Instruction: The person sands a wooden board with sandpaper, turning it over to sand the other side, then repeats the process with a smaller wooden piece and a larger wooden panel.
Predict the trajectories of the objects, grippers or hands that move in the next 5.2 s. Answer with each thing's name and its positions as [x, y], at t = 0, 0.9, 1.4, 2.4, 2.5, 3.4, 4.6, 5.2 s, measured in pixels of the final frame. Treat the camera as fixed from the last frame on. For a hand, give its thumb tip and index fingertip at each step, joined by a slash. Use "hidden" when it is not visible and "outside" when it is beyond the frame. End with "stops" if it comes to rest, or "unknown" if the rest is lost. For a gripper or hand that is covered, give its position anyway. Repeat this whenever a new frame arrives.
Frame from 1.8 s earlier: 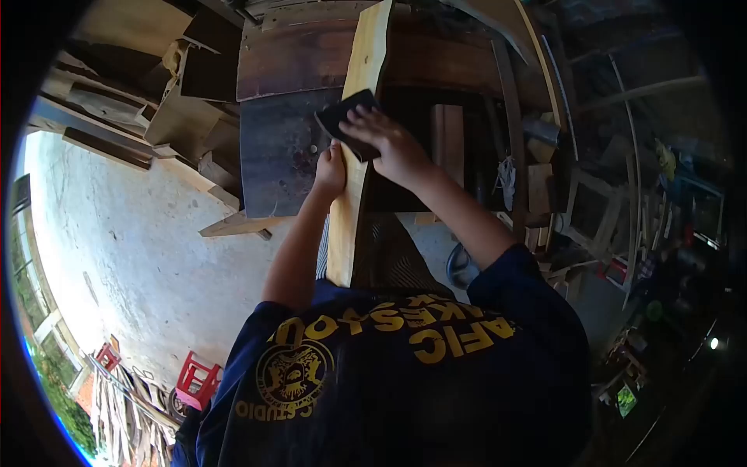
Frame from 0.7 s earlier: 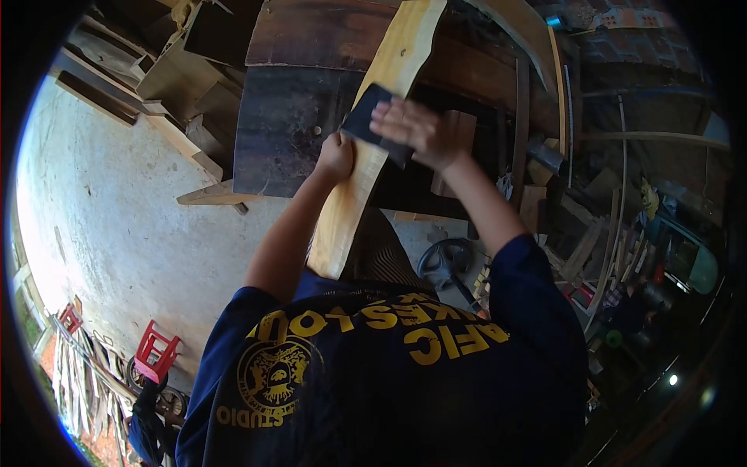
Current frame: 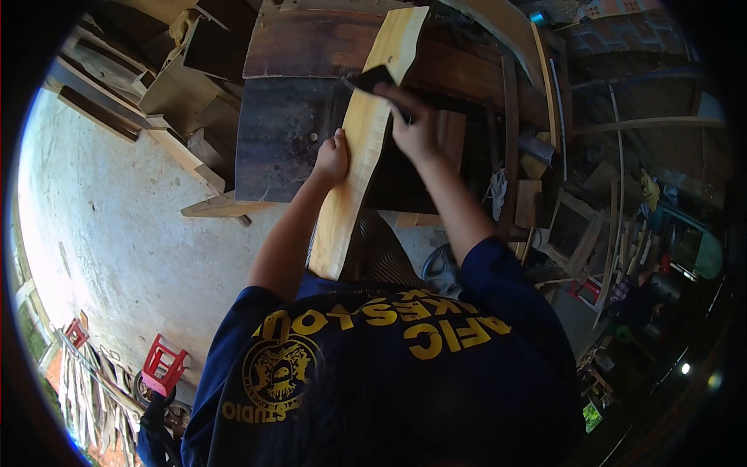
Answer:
long pale wooden board: [364, 140] [367, 137] [335, 132] [230, 263] [231, 255] [251, 225] [246, 287] [242, 281]
dark sandpaper sheet: [379, 89] [394, 189] [376, 185] [325, 234] [262, 261] [242, 253] [299, 184] [274, 222]
left hand: [341, 127]/[346, 142] [323, 244]/[324, 243] [258, 232]/[268, 223] [165, 338]/[156, 287] [171, 328]/[159, 285] [166, 333]/[177, 308] [195, 376]/[175, 361] [178, 369]/[159, 361]
right hand: [386, 113]/[375, 93] [389, 196]/[388, 187] [365, 191]/[370, 179] [319, 253]/[322, 226] [274, 285]/[251, 262] [275, 267]/[236, 257] [312, 219]/[287, 179] [302, 257]/[261, 229]

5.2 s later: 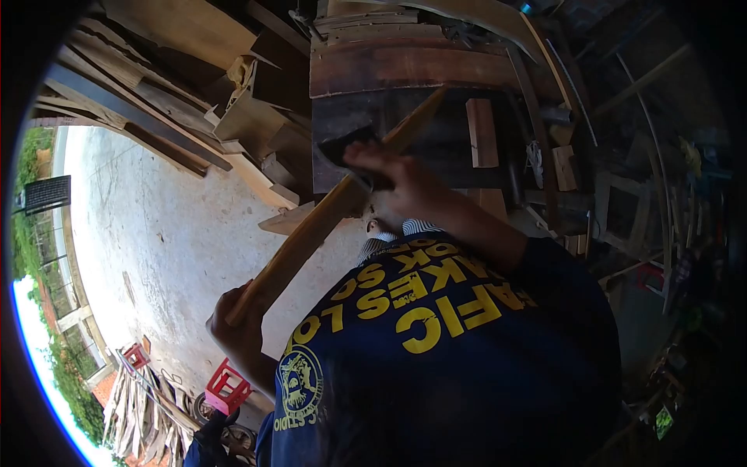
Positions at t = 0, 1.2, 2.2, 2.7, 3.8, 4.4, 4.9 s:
long pale wooden board: [329, 212] [365, 173] [346, 167] [360, 158] [344, 163] [340, 150] [366, 155]
dark sandpaper sheet: [356, 156] [434, 93] [407, 117] [409, 121] [501, 96] [517, 93] [529, 91]
left hand: [258, 295]/[242, 286] [300, 279]/[280, 275] [257, 258]/[251, 261] [264, 264]/[257, 248] [255, 258]/[223, 255] [237, 237]/[207, 232] [275, 268]/[250, 263]
right hand: [377, 188]/[347, 157] [436, 114]/[429, 97] [426, 124]/[414, 110] [426, 128]/[416, 116] [507, 92]/[500, 79] [673, 163]/[678, 192] [545, 100]/[538, 82]

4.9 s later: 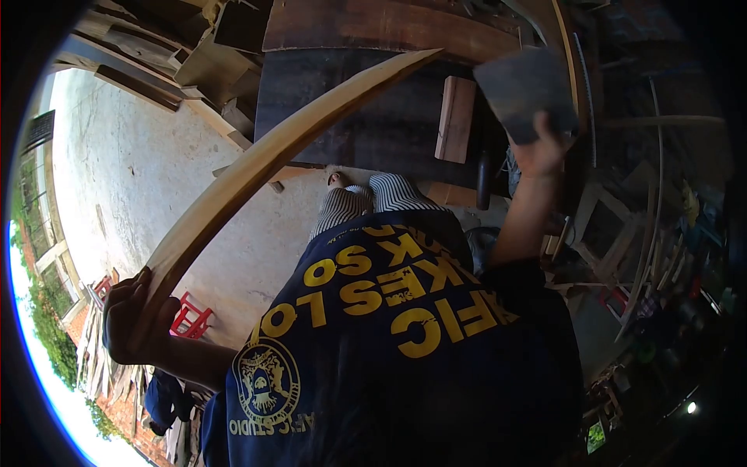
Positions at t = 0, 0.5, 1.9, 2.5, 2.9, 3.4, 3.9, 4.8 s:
long pale wooden board: [271, 154] [302, 154] [257, 189] [250, 192] [242, 196] [250, 191] [250, 190] [242, 196]
dark sandpaper sheet: [525, 93] [438, 69] [296, 138] [321, 116] [332, 104] [331, 100] [343, 93] [350, 88]
left hand: [163, 292]/[140, 291] [204, 299]/[167, 291] [217, 380]/[201, 358] [201, 345]/[201, 348] [197, 341]/[197, 346] [203, 350]/[199, 345] [195, 349]/[198, 344] [188, 363]/[194, 349]
right hand: [543, 114]/[542, 85] [445, 83]/[439, 68] [335, 146]/[299, 135] [352, 122]/[326, 111] [344, 124]/[335, 100] [324, 117]/[341, 98] [335, 104]/[343, 85] [340, 102]/[348, 92]

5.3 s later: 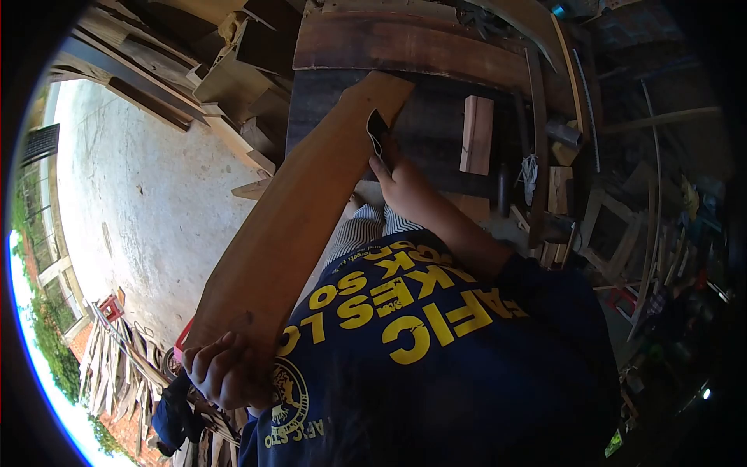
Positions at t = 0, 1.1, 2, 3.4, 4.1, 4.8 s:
long pale wooden board: [306, 201] [239, 308] [254, 366] [254, 313] [269, 298] [291, 283]
dark sandpaper sheet: [379, 138] [330, 211] [291, 258] [258, 261] [294, 223] [326, 207]
left hand: [250, 359]/[249, 358] [264, 393]/[263, 354] [257, 387]/[194, 372] [263, 346]/[249, 314] [270, 347]/[253, 311] [272, 333]/[261, 311]
right hand: [375, 156]/[381, 137] [352, 234]/[322, 215] [315, 263]/[285, 250] [274, 267]/[239, 261] [323, 249]/[289, 227] [374, 245]/[325, 213]

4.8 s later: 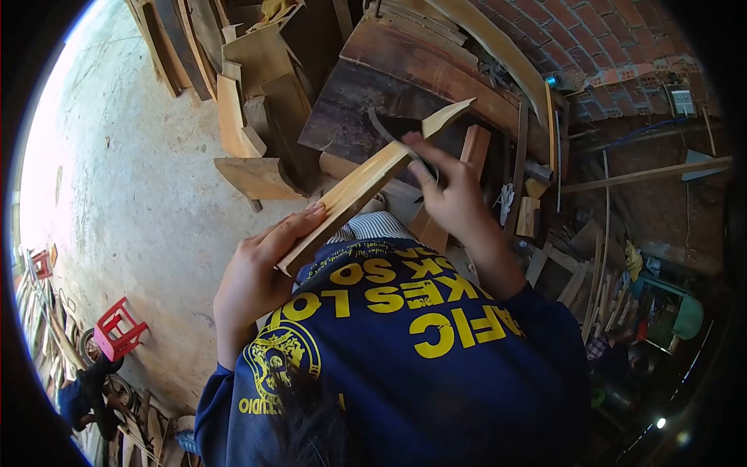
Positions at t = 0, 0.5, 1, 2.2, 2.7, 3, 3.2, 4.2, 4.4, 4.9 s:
long pale wooden board: [364, 184] [351, 196] [343, 168] [300, 163] [301, 170] [310, 165] [313, 159] [316, 144] [317, 146] [320, 151]
dark sandpaper sheet: [403, 138] [385, 188] [358, 207] [367, 139] [343, 170] [383, 137] [397, 119] [433, 140] [429, 148] [432, 154]
left hand: [301, 256]/[315, 210] [309, 264]/[312, 249] [289, 254]/[296, 242] [242, 206]/[246, 191] [246, 239]/[241, 229] [248, 232]/[244, 222] [248, 228]/[241, 221] [227, 214]/[220, 210] [229, 218]/[222, 214] [231, 223]/[226, 219]
right hand: [428, 185]/[406, 139] [408, 221]/[387, 177] [386, 247]/[360, 207] [403, 179]/[368, 130] [363, 209]/[340, 164] [397, 161]/[385, 131] [398, 136]/[397, 118] [450, 144]/[441, 131] [445, 152]/[436, 137] [441, 161]/[439, 143]

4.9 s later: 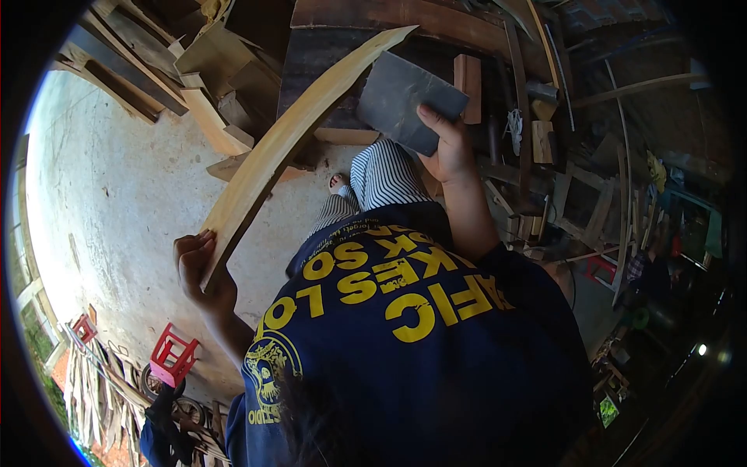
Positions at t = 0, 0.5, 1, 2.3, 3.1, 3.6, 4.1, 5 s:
long pale wooden board: [284, 139] [290, 146] [305, 152] [329, 164] [331, 164] [329, 165] [327, 162] [322, 159]
dark sandpaper sheet: [412, 102] [441, 97] [391, 106] [380, 105] [381, 103] [383, 91] [386, 71] [377, 96]
left hand: [218, 245]/[211, 244] [229, 252]/[221, 246] [257, 257]/[248, 251] [299, 279]/[301, 268] [300, 278]/[300, 270] [298, 280]/[297, 269] [297, 281]/[297, 269] [292, 280]/[292, 268]
right hand: [423, 107]/[417, 86] [432, 104]/[431, 103] [389, 121]/[387, 108] [377, 122]/[378, 113] [379, 119]/[381, 113] [377, 105]/[382, 97] [377, 77]/[391, 78] [367, 109]/[376, 93]

